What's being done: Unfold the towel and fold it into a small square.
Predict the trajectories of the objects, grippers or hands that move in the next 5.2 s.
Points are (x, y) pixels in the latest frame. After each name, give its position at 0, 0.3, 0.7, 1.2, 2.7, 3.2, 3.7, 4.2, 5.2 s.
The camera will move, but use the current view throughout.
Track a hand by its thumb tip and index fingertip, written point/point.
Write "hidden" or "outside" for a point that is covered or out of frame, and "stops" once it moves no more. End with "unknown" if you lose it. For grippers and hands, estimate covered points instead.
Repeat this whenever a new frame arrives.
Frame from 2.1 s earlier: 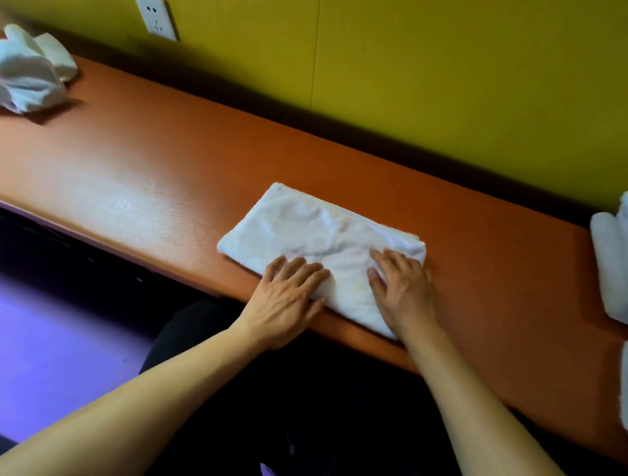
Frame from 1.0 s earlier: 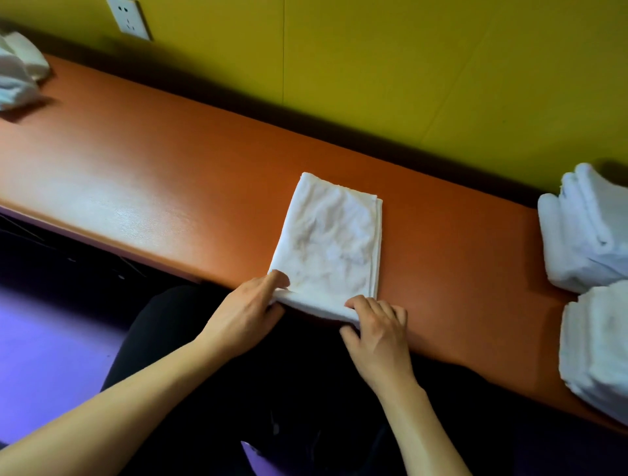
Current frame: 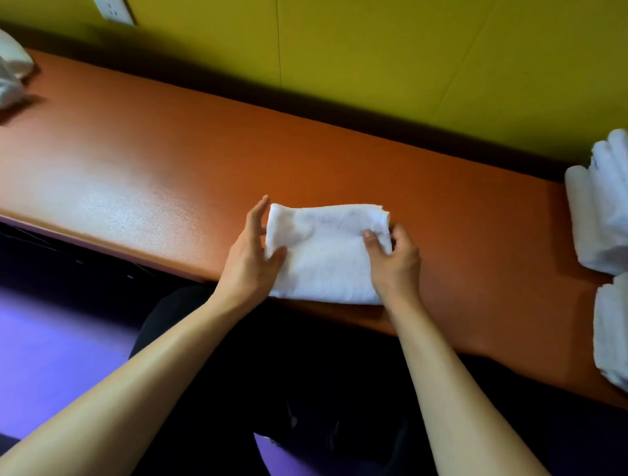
white towel: (327, 254) (326, 255) (322, 262) (381, 272) outside outside outside hidden hidden
white towel: (10, 69) (10, 69) (10, 69) (10, 69) (10, 69) (10, 69) (10, 69) (10, 69) outside
left hand: (282, 248)/(266, 197) (281, 234)/(259, 227) (286, 262)/(271, 261) (372, 284)/(363, 261) outside (570, 339)/(561, 294) (310, 273)/(306, 234) (111, 208)/(114, 191) (24, 128)/(11, 120)
right hand: (369, 231)/(375, 235) (375, 244)/(389, 250) (375, 280)/(376, 298) (486, 319)/(470, 313) outside (603, 327)/(616, 289) (379, 250)/(376, 211) (173, 184)/(170, 164) (133, 150)/(145, 135)

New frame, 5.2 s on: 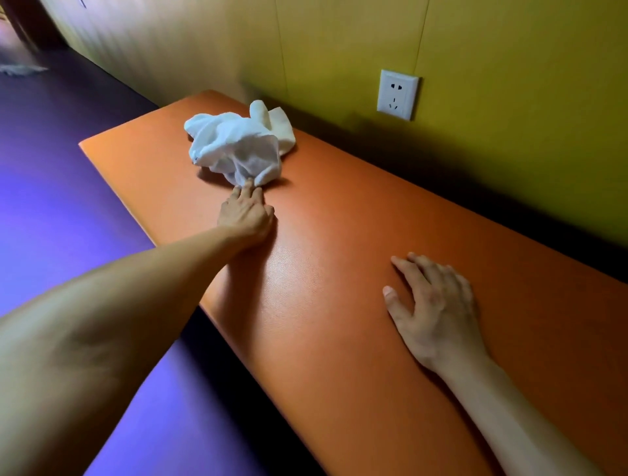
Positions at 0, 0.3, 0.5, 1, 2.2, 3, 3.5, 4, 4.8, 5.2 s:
white towel: (238, 144) (252, 170) (292, 214) outside hidden hidden hidden hidden hidden hidden
left hand: (265, 206)/(256, 193) (290, 246)/(282, 230) (344, 307)/(328, 274) outside/(507, 450) unknown
right hand: (389, 287)/(399, 259) (394, 292)/(400, 259) (417, 333)/(417, 291) (566, 406)/(562, 398) unknown

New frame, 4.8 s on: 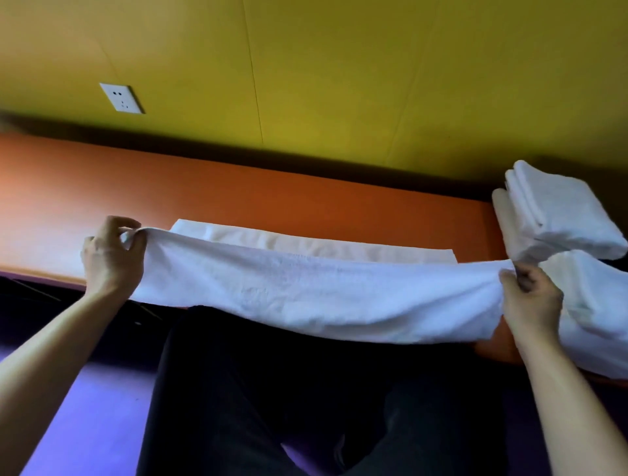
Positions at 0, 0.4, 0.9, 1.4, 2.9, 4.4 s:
white towel: (319, 290) (317, 275) (307, 277) (320, 253) (332, 253) (285, 254)
left hand: (142, 232)/(137, 229) (174, 207)/(172, 208) (220, 251)/(210, 232) (248, 231)/(238, 211) (435, 308)/(442, 303) (257, 227)/(257, 238)
right hand: (507, 273)/(505, 267) (480, 241)/(482, 240) (417, 257)/(421, 242) (397, 254)/(403, 236) (466, 267)/(473, 278) (274, 191)/(274, 193)

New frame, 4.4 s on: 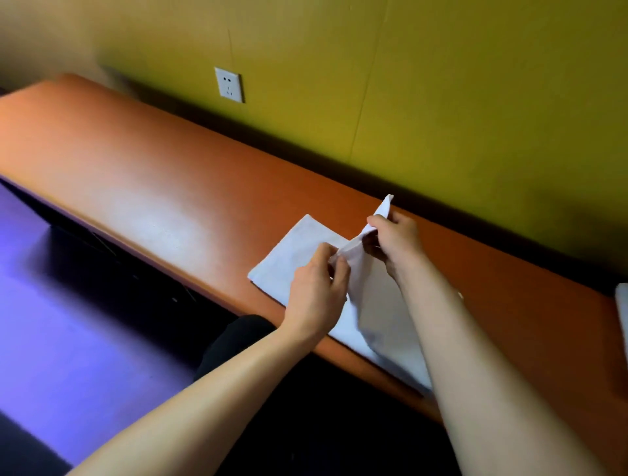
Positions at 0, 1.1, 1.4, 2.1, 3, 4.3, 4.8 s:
white towel: (363, 294) (347, 283) (380, 289) (418, 318) (408, 355) (447, 373) (594, 386)
left hand: (343, 256)/(340, 268) (335, 311)/(340, 294) (373, 335)/(379, 303) (355, 384)/(376, 361) (382, 304)/(376, 301) (412, 359)/(407, 361) (593, 313)/(578, 346)
right hand: (367, 218)/(365, 219) (406, 320)/(403, 306) (434, 347)/(436, 340) (421, 434)/(426, 388) (461, 379)/(468, 381) (522, 400)/(513, 409) outside

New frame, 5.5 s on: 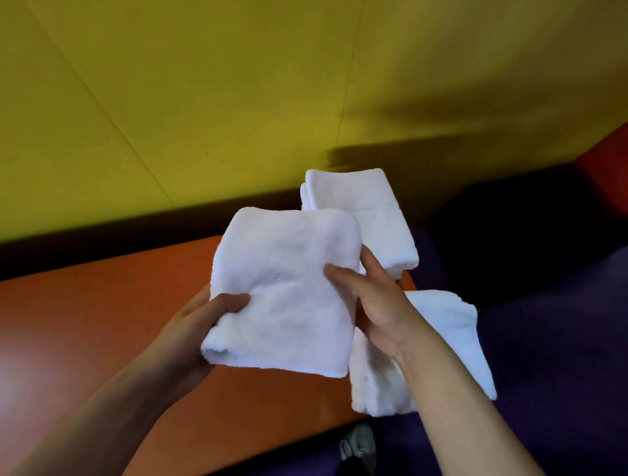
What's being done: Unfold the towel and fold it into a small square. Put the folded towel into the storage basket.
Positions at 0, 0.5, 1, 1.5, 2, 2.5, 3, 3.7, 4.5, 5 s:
white towel: (286, 290) (368, 195) (360, 210) (354, 203) stops
stack of folded white towels: (432, 348) (432, 348) (432, 348) (432, 348) (401, 337) (402, 346) (406, 346) (567, 282) (572, 223) (522, 225)
left hand: (247, 303)/(258, 276) (355, 206)/(326, 184) (346, 231)/(322, 207) (412, 370)/(408, 349) (395, 354)/(393, 319) (408, 365)/(397, 327) (422, 368)/(415, 325) outside outside (562, 224)/(555, 209)
right hand: (326, 268)/(332, 240) (403, 172)/(419, 154) (398, 208)/(410, 187) (462, 344)/(456, 332) (426, 368)/(423, 317) (427, 372)/(427, 326) (433, 375)/(441, 328) outside outside (570, 224)/(567, 205)

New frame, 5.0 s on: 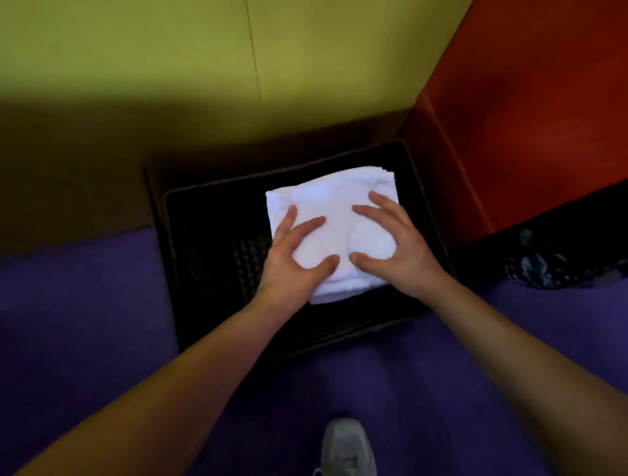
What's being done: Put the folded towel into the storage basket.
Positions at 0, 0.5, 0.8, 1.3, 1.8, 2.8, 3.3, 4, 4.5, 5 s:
stack of folded white towels: (334, 234) (345, 235) (344, 235) (369, 236) stops
left hand: (334, 258)/(324, 220) (354, 257)/(341, 230) (348, 253)/(341, 225) (309, 252)/(300, 217) unknown
right hand: (352, 257)/(354, 209) (356, 252)/(356, 218) (357, 249)/(356, 218) (334, 232)/(332, 194) outside unknown

